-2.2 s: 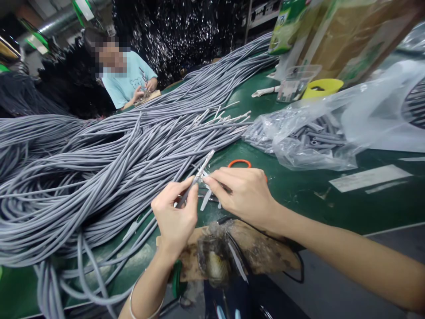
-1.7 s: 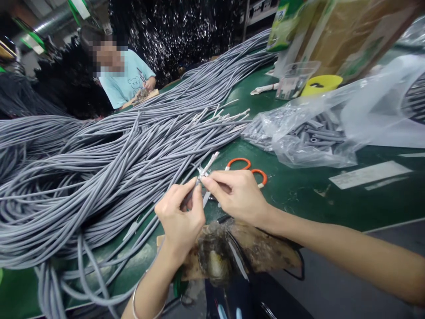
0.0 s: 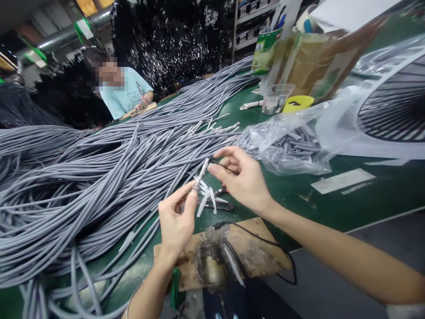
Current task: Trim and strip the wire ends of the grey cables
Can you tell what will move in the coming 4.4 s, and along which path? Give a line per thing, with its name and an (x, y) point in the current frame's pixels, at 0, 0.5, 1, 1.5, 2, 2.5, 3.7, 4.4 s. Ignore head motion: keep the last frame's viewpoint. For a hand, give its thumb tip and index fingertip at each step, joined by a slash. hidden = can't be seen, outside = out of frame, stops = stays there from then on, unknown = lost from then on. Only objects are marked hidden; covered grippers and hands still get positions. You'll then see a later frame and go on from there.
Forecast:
grey cable with stripped end: (198, 182) (193, 183) (198, 183) (194, 181) (200, 182) (189, 181) (196, 186) (190, 182)
thin dark metal pick: (226, 168) (218, 191) (218, 189) (220, 194) (221, 189) (224, 190) (218, 200) (224, 195)
left hand: (196, 191)/(200, 183) (192, 190)/(195, 180) (196, 190)/(199, 181) (194, 188)/(194, 182) (198, 193)/(200, 185) (191, 185)/(195, 182) (195, 193)/(196, 185) (188, 186)/(194, 186)
right hand: (206, 167)/(211, 167) (201, 184)/(203, 195) (199, 189)/(205, 206) (203, 183)/(206, 196) (202, 183)/(216, 200) (205, 184)/(207, 194) (201, 190)/(202, 198) (206, 184)/(210, 193)

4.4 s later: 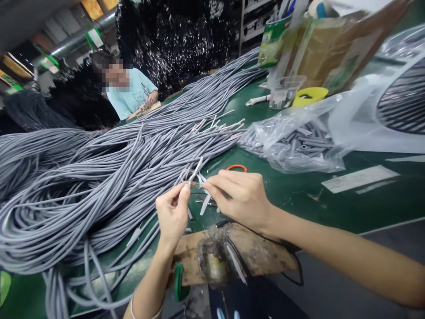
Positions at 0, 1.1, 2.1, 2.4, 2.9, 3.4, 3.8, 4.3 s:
thin dark metal pick: (224, 194) (220, 206) (220, 189) (218, 190) (219, 188) (221, 189) (219, 197) (213, 182)
left hand: (189, 185)/(195, 185) (188, 186)/(193, 186) (185, 182)/(191, 190) (191, 184)/(192, 201) (192, 185)/(193, 204) (190, 183)/(193, 193) (194, 183)/(190, 202) (197, 184)/(195, 194)
right hand: (205, 183)/(211, 192) (199, 200)/(203, 206) (203, 185)/(206, 198) (200, 184)/(204, 196) (198, 187)/(200, 199) (203, 179)/(205, 186) (200, 192)/(202, 200) (197, 183)/(200, 179)

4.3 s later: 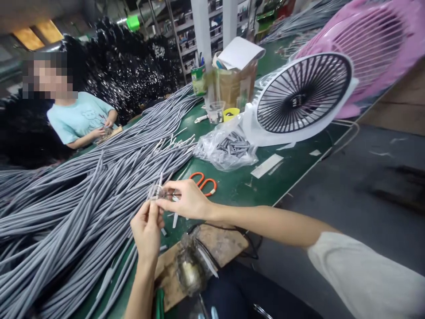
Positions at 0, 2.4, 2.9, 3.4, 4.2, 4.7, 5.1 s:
grey cable with stripped end: (158, 193) hidden hidden (166, 198) (159, 210) (154, 219) (157, 204)
thin dark metal pick: (173, 195) hidden hidden hidden hidden (166, 203) (169, 194)

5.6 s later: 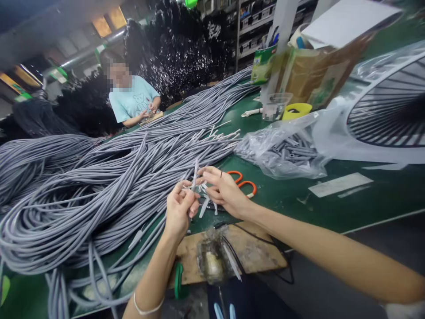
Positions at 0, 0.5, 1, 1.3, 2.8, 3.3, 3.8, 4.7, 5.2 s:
grey cable with stripped end: (194, 184) (203, 190) (199, 188) (195, 186) (198, 188) (195, 187) (202, 190) (194, 188) (208, 193)
thin dark metal pick: (220, 176) (226, 178) (221, 177) (227, 178) (230, 170) (247, 158) (222, 185) (246, 185) (227, 173)
left hand: (197, 189)/(190, 186) (208, 194)/(197, 188) (201, 193)/(197, 189) (197, 189)/(190, 185) (203, 193)/(202, 190) (202, 192)/(203, 189) (211, 194)/(197, 189) (200, 191)/(192, 188) (211, 198)/(210, 188)
right hand: (199, 176)/(199, 174) (199, 182)/(201, 172) (201, 180)/(192, 169) (198, 186)/(196, 169) (202, 177)/(205, 162) (221, 160)/(223, 156) (206, 180)/(206, 168) (215, 173)/(217, 166) (206, 176)/(207, 164)

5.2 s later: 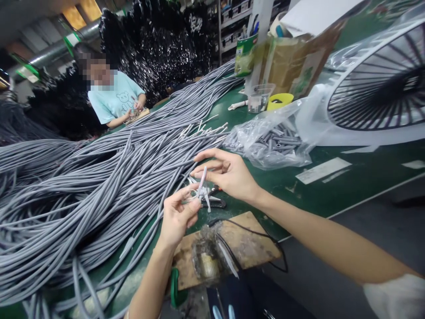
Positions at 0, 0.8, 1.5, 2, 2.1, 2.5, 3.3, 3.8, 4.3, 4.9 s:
grey cable with stripped end: (199, 192) hidden hidden hidden hidden (185, 194) (184, 198) (180, 196) (185, 174) (177, 179)
thin dark metal pick: (216, 169) hidden hidden hidden hidden (200, 197) (196, 197) (200, 201) (207, 172) hidden
right hand: (195, 174)/(195, 162) (212, 207)/(204, 208) unknown

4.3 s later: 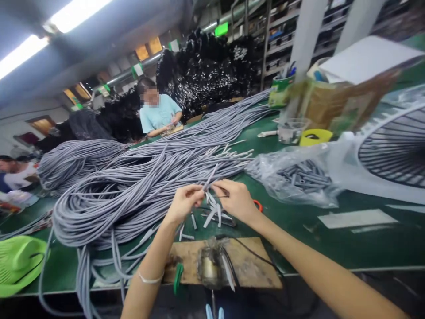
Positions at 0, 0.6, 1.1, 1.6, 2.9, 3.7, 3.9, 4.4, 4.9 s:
grey cable with stripped end: (205, 188) (198, 190) (201, 190) (206, 192) (212, 194) (204, 199) (204, 197) (201, 201) (201, 196)
thin dark metal pick: (222, 191) hidden hidden hidden (230, 194) (221, 198) (222, 196) (222, 199) (213, 191)
left hand: (208, 196)/(205, 193) (200, 189)/(202, 187) (200, 192)/(203, 189) (204, 194)/(208, 191) (209, 200)/(210, 205) (213, 203)/(202, 193) (193, 192)/(201, 195) (166, 182)/(171, 197) (203, 200)/(204, 198)
right hand: (216, 186)/(210, 190) (226, 174)/(232, 168) (212, 191)/(210, 199) (213, 191)/(211, 201) (214, 188)/(224, 202) (206, 195)/(208, 200) (207, 195)/(209, 199) (208, 196)/(212, 200) (200, 194)/(207, 201)

